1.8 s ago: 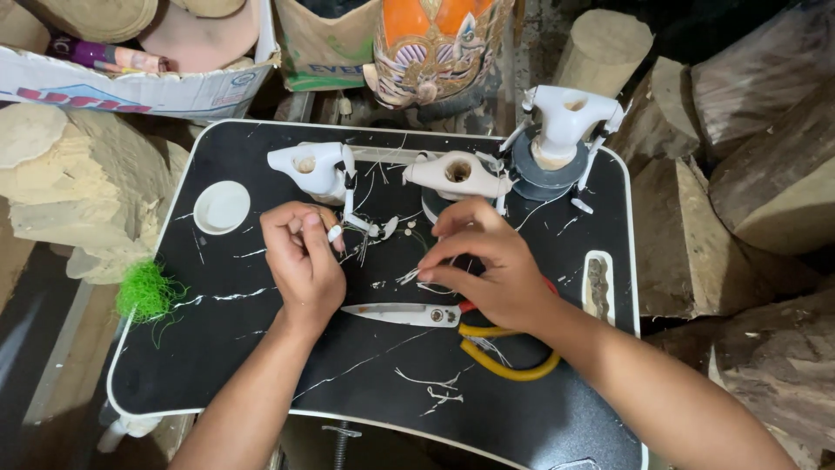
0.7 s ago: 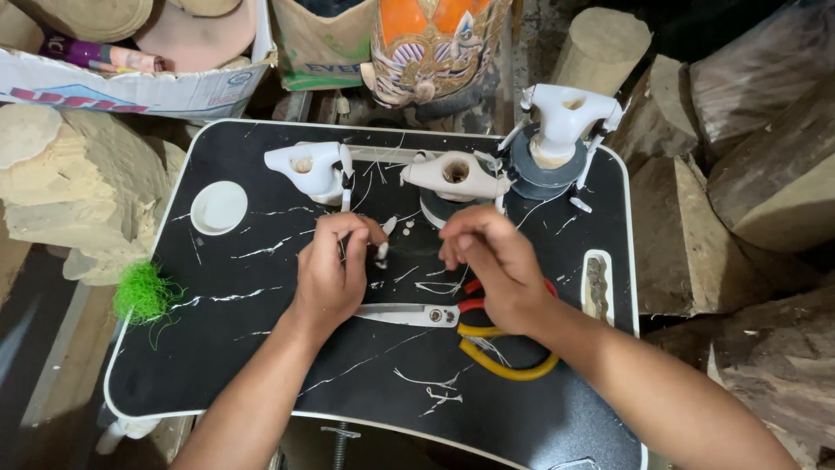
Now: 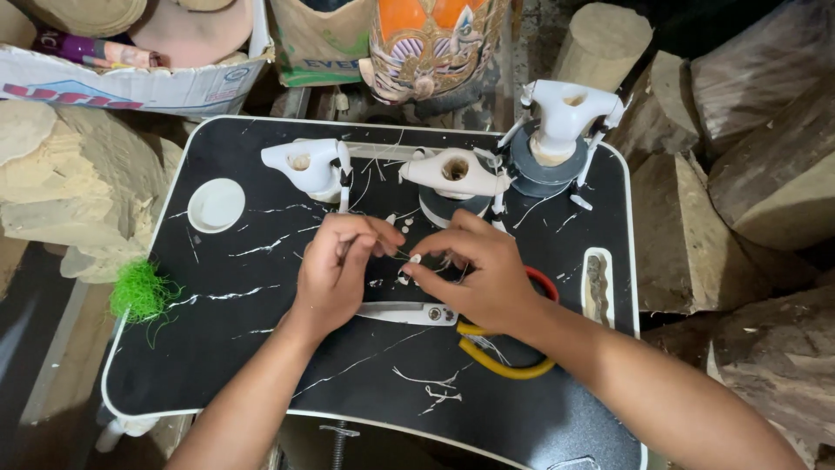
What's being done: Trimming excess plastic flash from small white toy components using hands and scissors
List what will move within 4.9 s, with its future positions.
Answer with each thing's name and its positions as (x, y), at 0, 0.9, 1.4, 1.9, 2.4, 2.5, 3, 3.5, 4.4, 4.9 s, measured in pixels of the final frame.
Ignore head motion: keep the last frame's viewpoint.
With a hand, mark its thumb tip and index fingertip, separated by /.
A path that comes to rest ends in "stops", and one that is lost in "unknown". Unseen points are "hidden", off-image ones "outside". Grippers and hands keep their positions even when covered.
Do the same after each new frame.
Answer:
left hand: (371, 234)/(382, 239) (385, 252)/(386, 259) (404, 271)/(406, 280) (394, 256)/(393, 272) (381, 243)/(378, 265) (378, 239)/(374, 262) (361, 229)/(366, 252) (385, 241)/(379, 262) (387, 248)/(384, 271) (392, 257)/(379, 278)
right hand: (409, 264)/(412, 255) (411, 263)/(415, 253) (408, 270)/(416, 257) (437, 261)/(420, 233) (415, 269)/(414, 244) (414, 266)/(415, 247) (414, 267)/(415, 249) (411, 274)/(405, 258) (412, 269)/(407, 262) (416, 276)/(408, 264)

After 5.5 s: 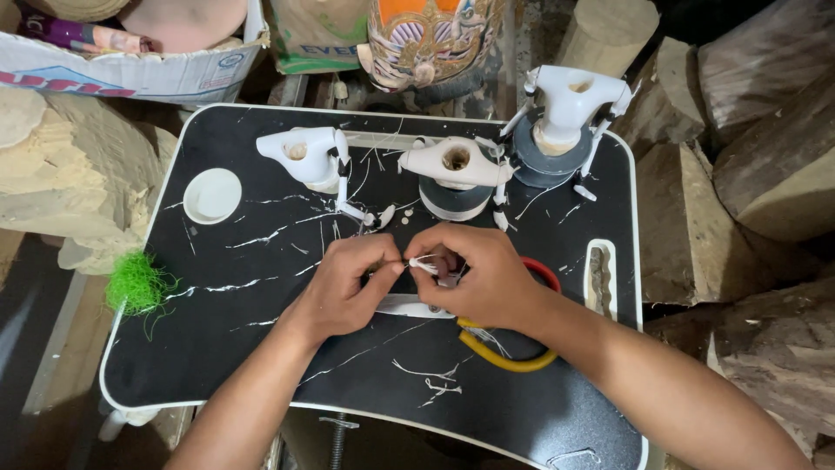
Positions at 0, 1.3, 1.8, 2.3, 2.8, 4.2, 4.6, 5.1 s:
small white puppet limb piece: (421, 265) (403, 249) (399, 246) (400, 248) (402, 252) (402, 247) (405, 250) (403, 243)
short white string: (427, 258) hidden hidden (421, 250) hidden (420, 257) (421, 262) (409, 226)
left hand: (404, 260)/(393, 280) (407, 259)/(402, 243) (405, 254)/(400, 245) (408, 260)/(400, 250) (409, 261)/(402, 249) (406, 255)/(402, 244) (411, 260)/(406, 248) (405, 251)/(400, 243)
right hand: (416, 270)/(408, 252) (415, 250)/(407, 239) (418, 246)/(413, 235) (414, 250)/(408, 238) (418, 250)/(410, 243) (411, 260)/(411, 237) (410, 262)/(406, 245) (416, 245)/(410, 238)

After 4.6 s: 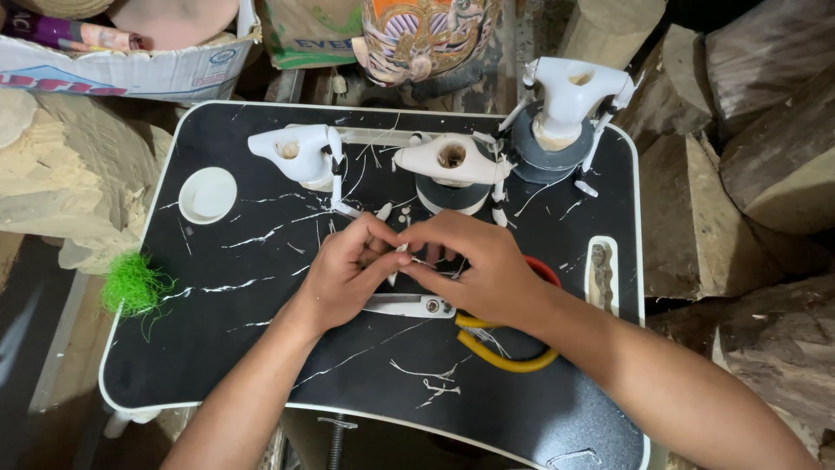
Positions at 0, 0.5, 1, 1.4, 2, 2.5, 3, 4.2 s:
small white puppet limb piece: (401, 249) (398, 242) (401, 248) (411, 261) (422, 267) (431, 238) (446, 248) (437, 227)
short white string: (417, 261) (404, 225) (405, 233) (406, 240) (407, 249) (417, 260) stops
left hand: (408, 259)/(402, 247) (401, 250)/(397, 242) (414, 248)/(406, 245) (421, 264)/(416, 256) (423, 272)/(414, 272) (415, 259)/(410, 255) (411, 254)/(408, 250) (406, 238)/(404, 242)
right hand: (406, 262)/(400, 245) (412, 245)/(405, 237) (436, 242)/(441, 243) (431, 254)/(425, 250) (421, 270)/(421, 268) (427, 253)/(416, 229) (425, 248)/(413, 243) (431, 245)/(433, 204)

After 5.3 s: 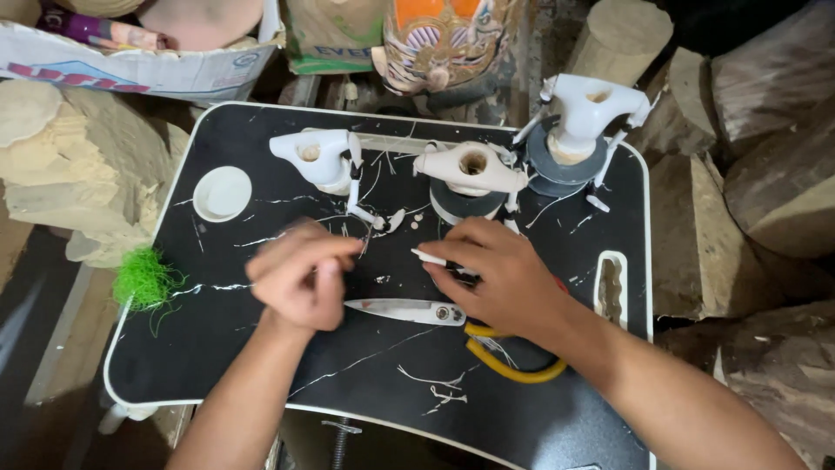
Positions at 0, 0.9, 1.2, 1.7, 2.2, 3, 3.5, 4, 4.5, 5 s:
white puppet torso without base: (317, 158) (282, 139) (254, 134) (236, 129) stops
small white puppet limb piece: (432, 258) (410, 265) (414, 268) (413, 271) (414, 270) (414, 273) (418, 276) (424, 276) (425, 276) (425, 255)
left hand: (336, 257)/(363, 244) (320, 170)/(233, 108) (285, 160)/(196, 120) (275, 153)/(205, 132) (258, 183)/(190, 147) (333, 196)/(332, 186) (335, 201)/(332, 194) (337, 195)/(335, 177) (327, 191)/(322, 142) (327, 195)/(334, 179)
right hand: (430, 258)/(422, 246) (420, 267)/(409, 257) (420, 272)/(413, 262) (419, 274)/(412, 264) (420, 275)/(410, 265) (419, 276)/(410, 269) (418, 279)/(411, 271) (418, 280)/(411, 273) (417, 283)/(410, 273) (427, 266)/(431, 259)

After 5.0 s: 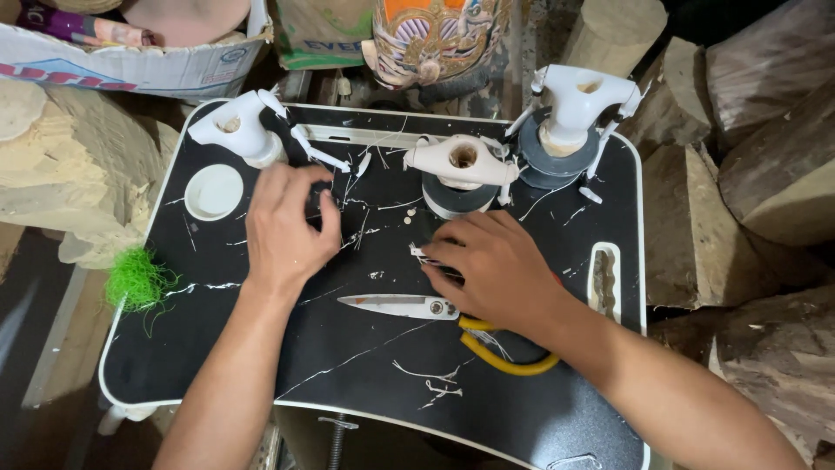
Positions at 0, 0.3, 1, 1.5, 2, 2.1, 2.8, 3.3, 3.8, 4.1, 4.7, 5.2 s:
white puppet torso on gray and white spool: (461, 170) (461, 170) (461, 169) (414, 193) (392, 230) (394, 227) (181, 174) (140, 158) (182, 188) (184, 192) (181, 200) (187, 200)
small white puppet limb piece: (419, 252) (417, 271) stops
left hand: (324, 193)/(331, 177) (358, 217)/(367, 220) (391, 241)/(386, 211) (409, 275)/(367, 155) (415, 266)/(389, 179) (413, 268)/(382, 176) (233, 224)/(148, 137) (192, 208)/(91, 144) (226, 227)/(166, 165) (220, 236)/(174, 168) (162, 235)/(154, 146) (122, 238)/(116, 147)
right hand: (424, 263)/(428, 257) (455, 239)/(484, 253) (444, 221)/(507, 122) (421, 241)/(450, 178) (411, 267)/(427, 200) (409, 269)/(426, 198) (418, 264)/(444, 170) (418, 256)/(410, 212) (422, 255)/(412, 221) (421, 256)/(411, 227) (422, 250)/(415, 233) (419, 247)/(415, 236)

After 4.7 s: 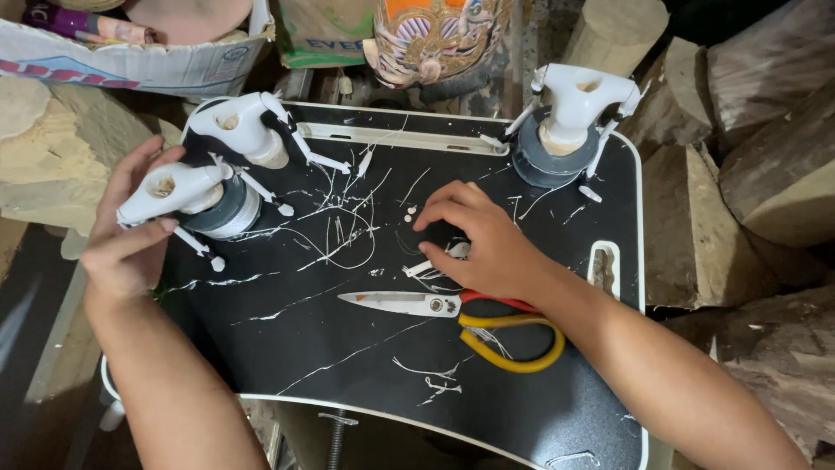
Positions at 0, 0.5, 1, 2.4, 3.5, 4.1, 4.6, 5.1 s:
white puppet torso on gray spool: (571, 114) (571, 114) (568, 115) (462, 181) (274, 213) (229, 259) (208, 278) (213, 271)
left hand: (165, 231)/(157, 142) (126, 232)/(120, 142) (203, 220)/(227, 216) (407, 255)/(372, 186) (297, 277)/(264, 187) (243, 327)/(232, 236) (232, 338)/(213, 277) (243, 317)/(217, 229)
right hand: (422, 246)/(416, 230) (420, 244)/(416, 232) (541, 141)/(628, 105) (435, 233)/(510, 109) (468, 219)/(474, 128) (453, 217)/(457, 141) (442, 218)/(447, 146) (434, 224)/(441, 155)

